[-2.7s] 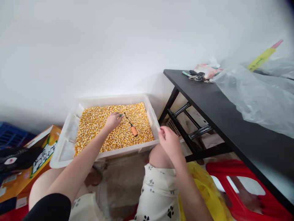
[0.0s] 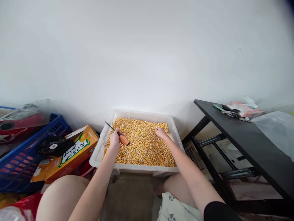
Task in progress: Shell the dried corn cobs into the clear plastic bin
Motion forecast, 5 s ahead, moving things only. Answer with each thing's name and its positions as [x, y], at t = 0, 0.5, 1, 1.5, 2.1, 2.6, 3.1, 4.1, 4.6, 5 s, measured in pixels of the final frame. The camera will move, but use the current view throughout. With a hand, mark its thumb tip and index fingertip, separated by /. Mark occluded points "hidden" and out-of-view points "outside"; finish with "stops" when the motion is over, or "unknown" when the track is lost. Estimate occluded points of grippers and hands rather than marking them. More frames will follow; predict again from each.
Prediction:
orange-handled metal tool: [119, 134] [120, 135] [120, 132] [122, 134] [122, 134] [122, 134] [123, 134] [123, 136] [117, 135] [110, 135]

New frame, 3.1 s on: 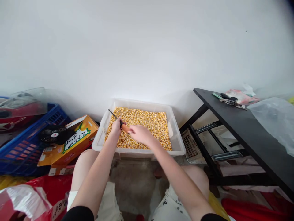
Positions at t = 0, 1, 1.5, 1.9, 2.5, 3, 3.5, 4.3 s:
orange-handled metal tool: [121, 123] [121, 124] [115, 123] [109, 122] [103, 122] [104, 123] [104, 124] [117, 123]
right hand: [128, 132]/[129, 133] [147, 138]/[147, 141] [106, 135]/[111, 139] unknown

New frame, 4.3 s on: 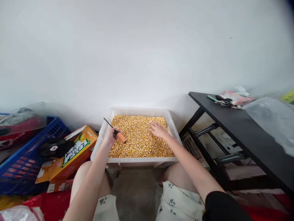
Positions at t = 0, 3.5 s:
orange-handled metal tool: [116, 133] [160, 145]
left hand: [116, 127]/[116, 128] outside
right hand: [151, 130]/[149, 125] outside

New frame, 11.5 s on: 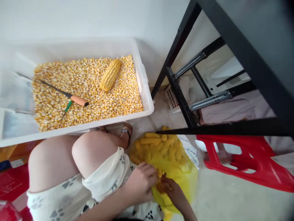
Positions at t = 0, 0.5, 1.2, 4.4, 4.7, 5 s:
yellow mesh bag of corn: [166, 166] [155, 177] [178, 175] [184, 200] stops
small slender corn cob: hidden [114, 66] [128, 85] stops
left hand: [151, 187]/[153, 187] [129, 164]/[135, 168] [158, 175]/[161, 194] [141, 180]/[146, 181] [140, 182]/[148, 186] [127, 181]/[136, 185]

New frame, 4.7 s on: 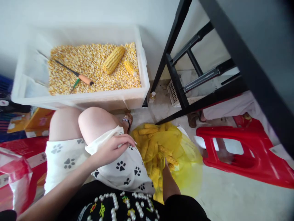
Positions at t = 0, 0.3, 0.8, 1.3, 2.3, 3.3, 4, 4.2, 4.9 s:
small green-handled awl: [76, 83] [76, 83] [76, 83] [75, 86] [74, 92] [83, 54] [84, 54] [84, 54] [83, 58]
short plump corn cob: hidden hidden [119, 113] [51, 45] [64, 57] stops
short corn cob piece: hidden hidden hidden [50, 53] [53, 37] [59, 44] [61, 46] [62, 46] [63, 49]
left hand: [128, 144]/[135, 149] [117, 139]/[124, 144] [81, 107]/[91, 97] [39, 33]/[46, 32] [35, 14]/[58, 27] [55, 27]/[68, 37] [58, 29]/[68, 41] [57, 29]/[68, 40] [60, 32]/[67, 43]

